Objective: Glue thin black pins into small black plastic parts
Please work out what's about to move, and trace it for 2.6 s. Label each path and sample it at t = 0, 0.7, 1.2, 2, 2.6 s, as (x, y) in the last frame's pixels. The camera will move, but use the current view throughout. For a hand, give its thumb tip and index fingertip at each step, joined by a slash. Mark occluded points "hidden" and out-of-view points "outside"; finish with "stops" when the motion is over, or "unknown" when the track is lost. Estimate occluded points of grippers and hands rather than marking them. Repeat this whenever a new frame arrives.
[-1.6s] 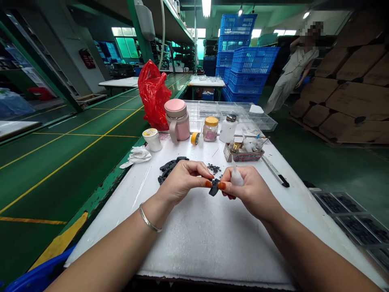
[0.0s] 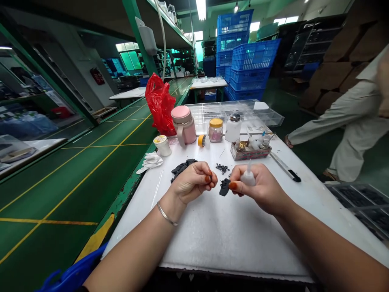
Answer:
left hand: (215, 180)/(208, 175) (219, 181)/(213, 176) (220, 183)/(214, 178) (225, 185)/(212, 186) (224, 184)/(213, 186)

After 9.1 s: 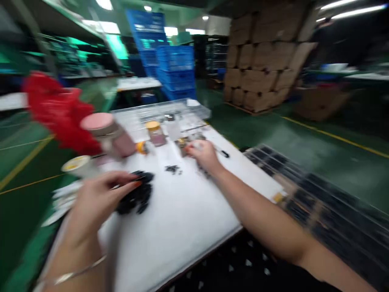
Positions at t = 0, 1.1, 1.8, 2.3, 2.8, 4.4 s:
small white glue bottle: (198, 145) (183, 169) (200, 166) (190, 166) (186, 170) (178, 171)
small black plastic part: hidden (166, 177) (150, 181) (150, 179) (159, 182) (159, 182)
thin black pin: hidden hidden hidden (178, 174) (166, 179) hidden
right hand: (185, 150)/(185, 153) (166, 178)/(170, 180) (200, 175)/(202, 173) (185, 175)/(184, 178) (170, 178)/(170, 179) (161, 183)/(169, 179)

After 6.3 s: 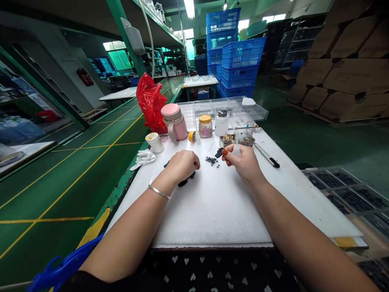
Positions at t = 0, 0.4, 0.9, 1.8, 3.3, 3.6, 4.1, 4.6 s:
small white glue bottle: (236, 149) (247, 145) (239, 148) (238, 148) (231, 152) (226, 156) (227, 163) (233, 156)
small black plastic part: (219, 152) (228, 145) (222, 149) (221, 150) (215, 157) (211, 160) (204, 157) (198, 151)
left hand: (194, 166)/(199, 169) (214, 164)/(217, 167) (208, 172)/(212, 176) (205, 169)/(210, 172) (208, 155)/(211, 156) (213, 163)/(214, 160) (205, 157)/(206, 156) (199, 152)/(198, 151)
right hand: (220, 149)/(225, 153) (231, 140)/(233, 146) (223, 144)/(228, 150) (222, 147)/(227, 151) (214, 154)/(222, 158) (209, 160)/(217, 163) (218, 150)/(220, 151) (221, 161)/(230, 159)

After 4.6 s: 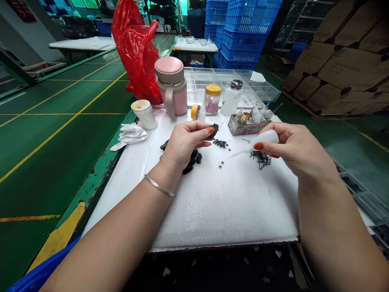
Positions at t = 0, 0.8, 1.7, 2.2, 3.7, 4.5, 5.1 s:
small white glue bottle: (265, 140) (274, 125) (272, 127) (274, 127) (273, 128) (275, 126) (272, 128)
small black plastic part: (214, 130) (225, 142) (228, 146) stops
left hand: (217, 130)/(214, 129) (228, 144)/(226, 144) (230, 149)/(230, 147) stops
right hand: (249, 145)/(256, 143) (270, 124)/(266, 128) (266, 125)/(264, 130) (265, 126)/(265, 130) (265, 128)/(264, 129) (271, 124)/(268, 129) (266, 126)/(265, 130)

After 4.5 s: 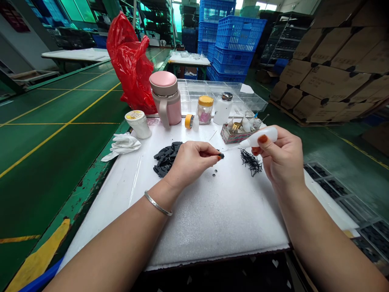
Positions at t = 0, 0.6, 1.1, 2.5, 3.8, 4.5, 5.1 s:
small white glue bottle: (262, 137) (259, 138) (263, 132) (249, 149) (253, 151) (256, 152) (253, 160)
small black plastic part: (221, 155) (221, 155) (221, 155) (227, 154) (229, 159) (230, 159) (227, 162)
left hand: (222, 158)/(222, 157) (221, 158)/(222, 157) (224, 157)/(222, 155) (221, 151)/(219, 146) (218, 152)/(213, 149) (220, 149)/(213, 147) (223, 153)/(216, 158)
right hand: (258, 135)/(256, 139) (254, 137)/(253, 140) (263, 131)/(264, 129) (229, 152)/(233, 157) (231, 156)/(236, 163) (231, 157)/(237, 164) (231, 160)/(235, 168)

